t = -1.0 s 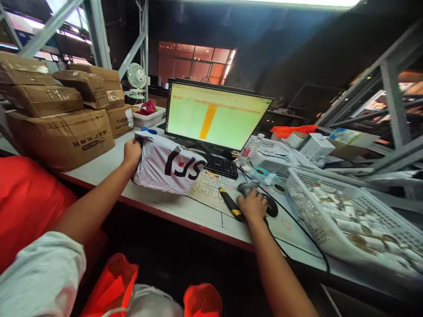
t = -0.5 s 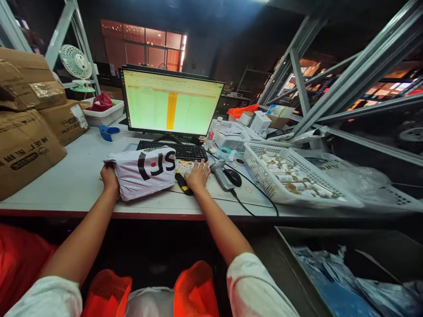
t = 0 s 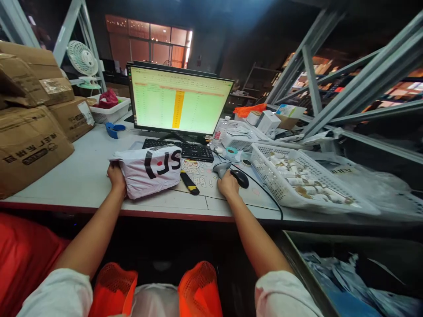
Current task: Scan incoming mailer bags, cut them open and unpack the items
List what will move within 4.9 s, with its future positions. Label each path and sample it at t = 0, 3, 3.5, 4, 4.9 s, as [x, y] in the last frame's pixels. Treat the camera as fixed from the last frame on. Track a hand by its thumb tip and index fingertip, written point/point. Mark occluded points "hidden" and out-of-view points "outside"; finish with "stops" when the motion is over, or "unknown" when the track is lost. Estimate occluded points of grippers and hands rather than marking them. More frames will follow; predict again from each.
white SF mailer bag: [149, 172] [142, 170] [137, 177] [144, 180] [157, 186]
gray barcode scanner: [223, 171] [207, 173] stops
black and yellow utility knife: [190, 183] [189, 179] [126, 162] [202, 177] [149, 162]
left hand: [115, 157]/[120, 161] [112, 168]/[113, 176] [112, 167]/[112, 177] unknown
right hand: [219, 179]/[227, 171] [187, 178]/[186, 169] [131, 161]/[124, 162] [203, 180]/[200, 174] [151, 170]/[145, 161]

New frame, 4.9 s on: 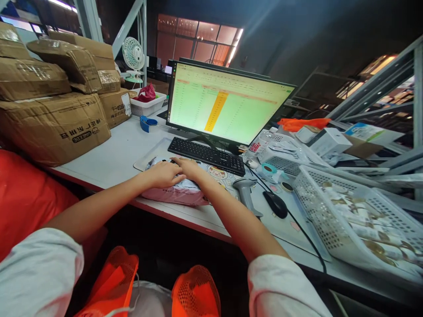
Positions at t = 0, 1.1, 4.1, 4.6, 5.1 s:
black and yellow utility knife: [176, 162] [177, 162] [208, 186] [192, 170] [231, 186]
small taped cardboard box: hidden hidden [156, 159] [162, 164] [172, 172]
left hand: [185, 177]/[179, 178] [185, 176]/[176, 181] [159, 177]/[157, 145] [164, 180]/[170, 153] [156, 186]/[142, 154]
right hand: [176, 170]/[171, 160] [175, 172]/[172, 157] [211, 187]/[206, 177] [196, 173]/[186, 160] [224, 180]/[222, 173]

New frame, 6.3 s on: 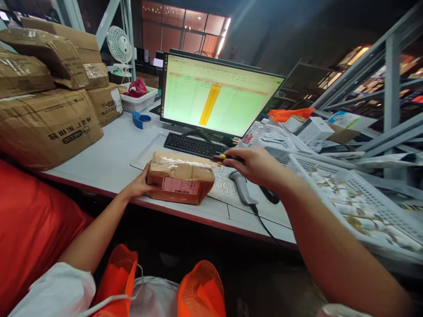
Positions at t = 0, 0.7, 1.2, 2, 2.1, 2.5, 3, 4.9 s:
black and yellow utility knife: [229, 158] [216, 170] [221, 188] [224, 194] stops
left hand: [161, 188]/[157, 160] [160, 190]/[162, 164] [184, 180]/[188, 166] [186, 202]/[187, 192] [190, 206]/[189, 192] [194, 180]/[195, 171] [179, 175]/[189, 166] unknown
right hand: [221, 161]/[220, 162] [215, 171]/[222, 173] [221, 187]/[217, 179] [193, 162]/[191, 160] [196, 147]/[200, 159] [190, 151]/[195, 160] [193, 150]/[199, 160] unknown

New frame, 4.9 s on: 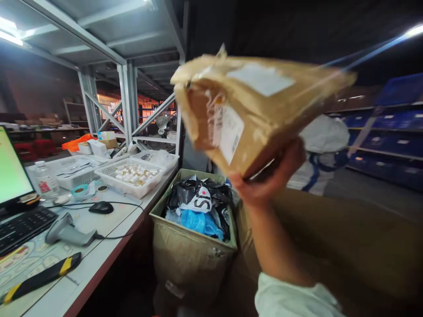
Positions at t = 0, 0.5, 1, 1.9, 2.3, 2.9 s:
gray barcode scanner: [67, 232] [67, 232] [67, 232] outside outside [50, 230]

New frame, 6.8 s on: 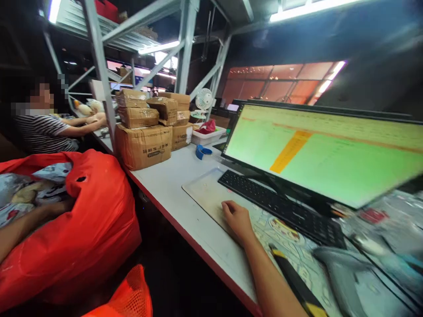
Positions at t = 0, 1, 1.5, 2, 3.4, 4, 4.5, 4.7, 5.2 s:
gray barcode scanner: [344, 275] [344, 275] [344, 275] [344, 275] [344, 275] [344, 275] [344, 275] [344, 275] [332, 264]
crumpled white mailer bag: hidden hidden [207, 231] [214, 233] [206, 223] [216, 223] [221, 224] stops
right hand: [222, 204]/[219, 206] [235, 199]/[228, 199] [224, 203]/[229, 193] [228, 206]/[230, 196] unknown

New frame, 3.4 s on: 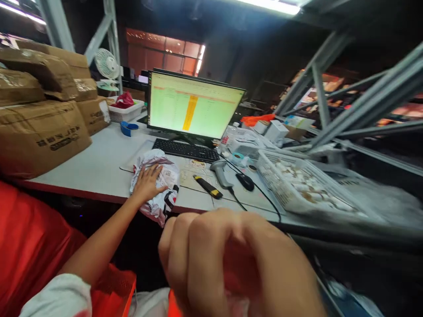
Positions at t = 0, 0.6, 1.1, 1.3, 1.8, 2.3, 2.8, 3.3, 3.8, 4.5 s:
gray barcode scanner: [221, 173] [221, 173] [221, 173] [221, 173] [218, 168] [193, 179] [223, 171] [227, 170] stops
crumpled white mailer bag: [156, 183] [163, 179] [166, 178] [167, 179] [167, 177] [166, 176] [159, 182] [160, 178] [160, 181] [159, 163]
left hand: [165, 187]/[162, 167] [175, 177]/[167, 162] [191, 191]/[186, 176] [192, 193]/[189, 181] [197, 208]/[191, 192] [197, 209]/[193, 198] [171, 224]/[178, 191] [169, 207]/[177, 190] [170, 208]/[178, 191] [144, 178]/[150, 171]

